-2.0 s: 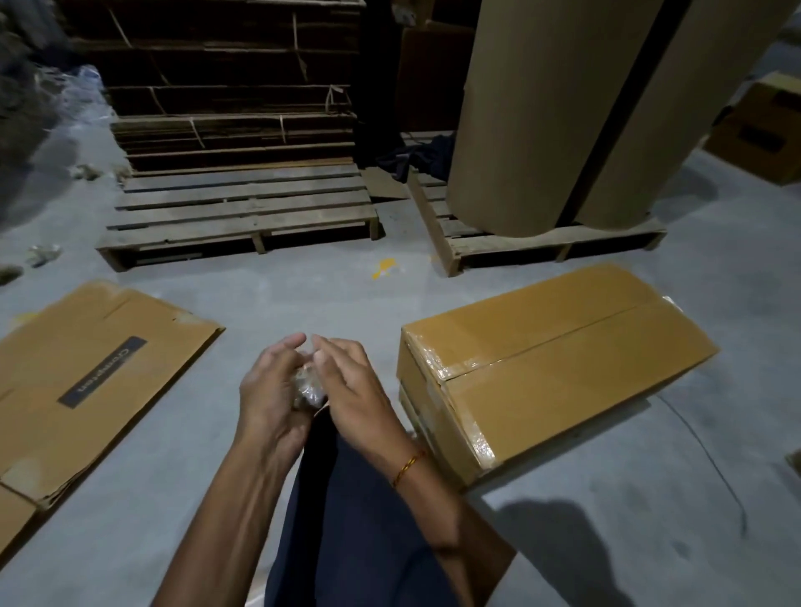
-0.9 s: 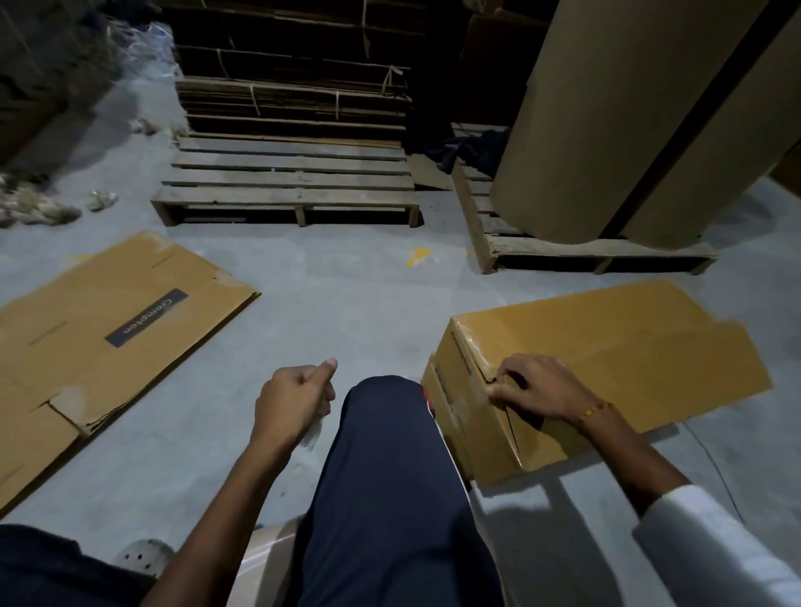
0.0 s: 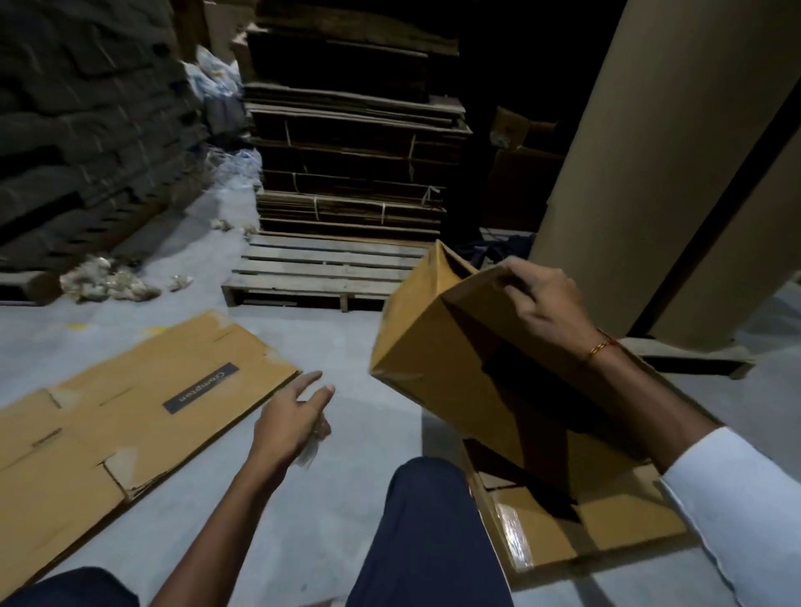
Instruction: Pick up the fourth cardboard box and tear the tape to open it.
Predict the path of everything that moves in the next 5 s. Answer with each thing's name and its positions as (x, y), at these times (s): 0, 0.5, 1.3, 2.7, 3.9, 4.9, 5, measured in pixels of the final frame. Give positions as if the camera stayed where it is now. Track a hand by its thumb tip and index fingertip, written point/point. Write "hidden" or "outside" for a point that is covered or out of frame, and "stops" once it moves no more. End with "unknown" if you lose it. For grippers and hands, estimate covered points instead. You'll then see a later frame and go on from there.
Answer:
brown Crompton ceiling fan box: (513, 375) (156, 377) (210, 465) (241, 454) (262, 448) stops
crumpled ball of clear tape: (308, 448) outside hidden hidden hidden hidden hidden
left hand: (329, 382)/(326, 372) outside (178, 463)/(165, 434) (206, 440)/(190, 422) (299, 471)/(242, 429) (294, 482)/(241, 435) (295, 481)/(243, 434)
right hand: (508, 283)/(494, 281) (356, 270)/(351, 255) (371, 389)/(383, 374) (277, 496)/(275, 498) (354, 466)/(361, 478) (353, 465)/(351, 466) (354, 463)/(350, 467)

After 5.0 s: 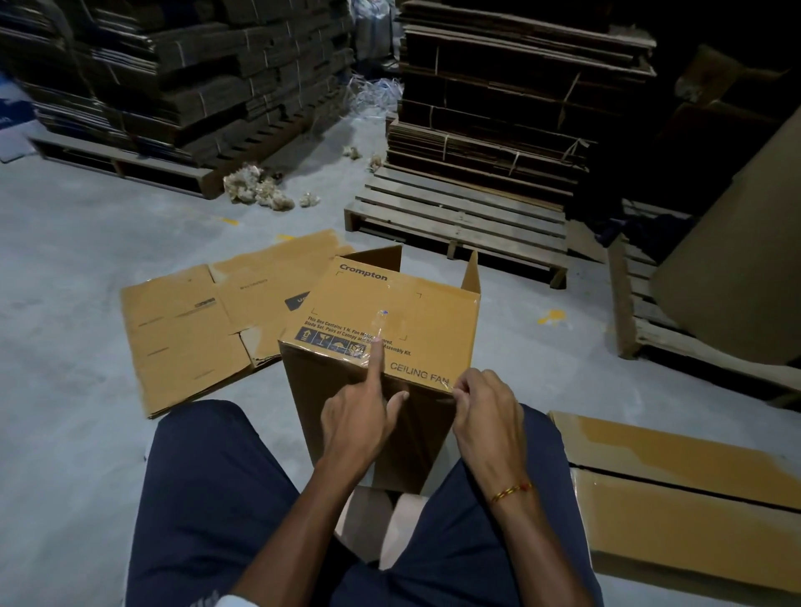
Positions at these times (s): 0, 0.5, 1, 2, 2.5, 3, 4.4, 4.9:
crumpled ball of clear tape: hidden hidden (398, 429) (431, 418) (430, 411) (438, 403) (422, 378) (423, 381)
left hand: (402, 386)/(368, 332) (403, 385)/(371, 331) (367, 360)/(410, 383) (407, 421)/(399, 396) (411, 425)/(407, 412) (392, 405)/(399, 397) (369, 392)/(376, 359) (349, 373)/(339, 334)
right hand: (460, 387)/(456, 390) (440, 388)/(438, 388) (445, 396)/(438, 394) (450, 428)/(425, 398) (447, 417)/(421, 389) (419, 395)/(422, 392) (408, 380)/(430, 353) (416, 374)/(431, 357)

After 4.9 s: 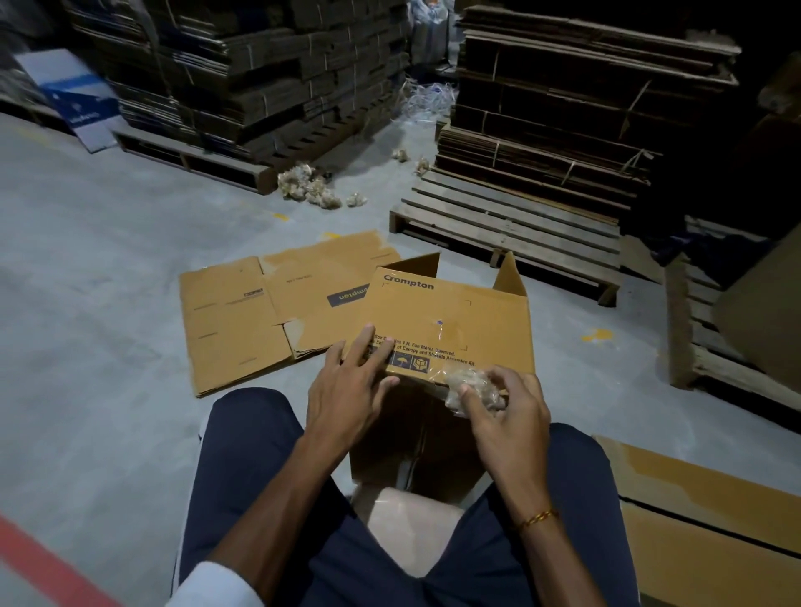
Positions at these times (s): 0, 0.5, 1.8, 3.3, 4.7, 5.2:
brown Crompton ceiling fan box: (444, 357) (440, 358) (446, 366) (454, 379) (456, 371) (464, 368)
crumpled ball of clear tape: (472, 392) (460, 397) (472, 410) (477, 422) (432, 418) (443, 406)
left hand: (396, 375)/(388, 335) (395, 372)/(387, 331) (457, 372)/(448, 376) (471, 437)/(480, 404) (430, 417)/(418, 407) (411, 414)/(432, 397)
right hand: (465, 384)/(482, 368) (464, 399)/(470, 388) (471, 416)/(472, 385) (466, 423)/(483, 402) (446, 419)/(448, 401) (418, 412)/(442, 397)

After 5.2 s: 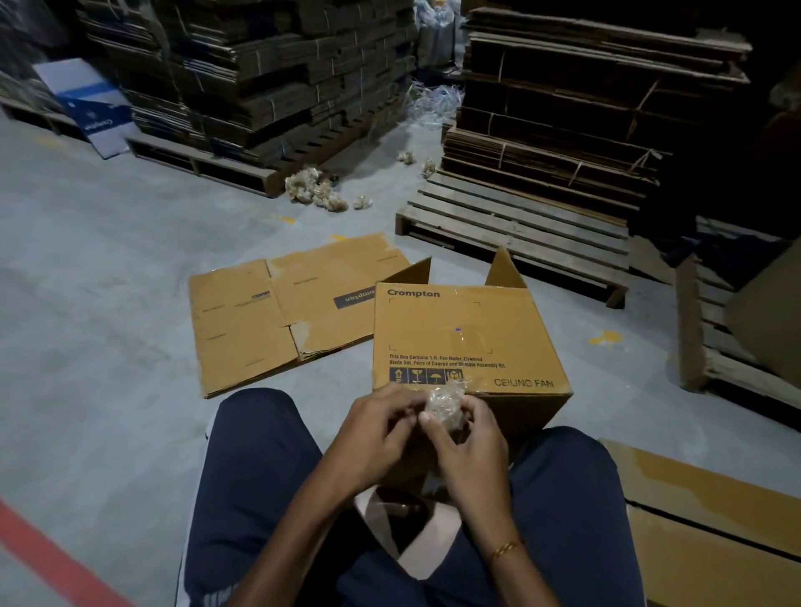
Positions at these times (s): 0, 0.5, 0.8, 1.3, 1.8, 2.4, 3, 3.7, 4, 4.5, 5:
brown Crompton ceiling fan box: (466, 369) (466, 367) (462, 366) (461, 366) (466, 365) (450, 369) (443, 380) (451, 378) (447, 381) stops
crumpled ball of clear tape: (446, 407) (432, 409) (409, 407) (413, 397) (398, 398) (343, 386) (291, 351) (475, 389) (511, 388) (518, 390) (488, 399)
left hand: (413, 414)/(434, 398) (402, 378)/(411, 347) (390, 376)/(408, 351) (409, 391)/(402, 390) (392, 380)/(388, 368) (370, 382)/(355, 374) (334, 358)/(295, 343) (433, 363)/(437, 353) (445, 398)/(447, 382) (454, 408)/(456, 411) (446, 421)/(448, 422)
right hand: (420, 412)/(445, 398) (437, 406)/(423, 392) (420, 407)/(401, 398) (429, 398)/(430, 402) (402, 397)/(394, 380) (380, 408)/(363, 390) (440, 410)/(451, 369) (482, 396)/(476, 365) (505, 397)/(512, 363) (517, 411)/(509, 368) (485, 423)/(470, 386)

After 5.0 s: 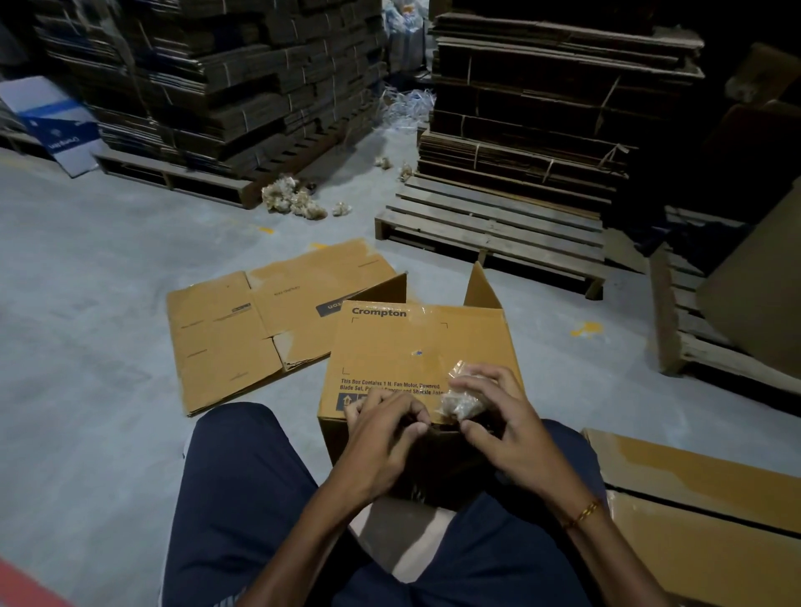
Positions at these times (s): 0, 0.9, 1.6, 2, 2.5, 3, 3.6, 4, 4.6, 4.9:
brown Crompton ceiling fan box: (421, 382) (409, 367) (409, 371) (417, 370) (423, 366) (423, 367) (411, 357) (438, 369) (433, 373) (432, 375)
crumpled ball of clear tape: (464, 398) (442, 360) (427, 343) (416, 348) (422, 357) (446, 370) (515, 395) (474, 325) (463, 326) (457, 328)
left hand: (424, 423)/(426, 423) (400, 416)/(408, 382) (379, 384)/(375, 340) (384, 378)/(388, 338) (390, 374)/(395, 339) (393, 381)/(395, 344) (377, 359)/(375, 325) (413, 385)/(415, 346) (425, 411)/(425, 404) (435, 434)/(428, 426)
right hand: (463, 422)/(446, 386) (433, 380)/(434, 342) (416, 376)/(395, 357) (399, 381)/(399, 374) (441, 403)/(410, 386) (437, 407)/(421, 383) (497, 394)/(502, 370) (462, 320)/(460, 309) (457, 316)/(455, 307) (450, 321)/(450, 310)

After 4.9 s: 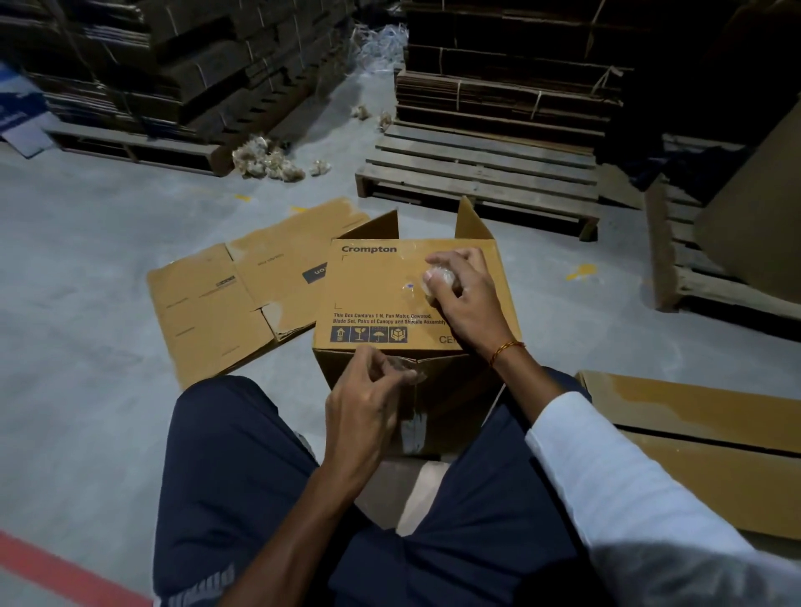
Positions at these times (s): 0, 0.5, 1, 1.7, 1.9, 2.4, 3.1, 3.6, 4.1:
crumpled ball of clear tape: (439, 280) (442, 280) (463, 246) (410, 379) (412, 380) (407, 377) (407, 381) (405, 386) (406, 402)
left hand: (420, 391)/(414, 384) (408, 424)/(419, 400) (392, 409)/(394, 397) (407, 434)/(407, 418) (408, 433)/(410, 417) (410, 415)/(405, 404) (401, 415)/(416, 362) (396, 395)/(390, 359) (377, 365)/(386, 327)
right hand: (431, 273)/(431, 262) (432, 270)/(431, 259) (455, 270)/(456, 220) (426, 385)/(407, 378) (429, 383)/(409, 377) (420, 383)/(422, 392) (422, 387)/(425, 399) (417, 416)/(406, 364) (404, 425)/(408, 399)

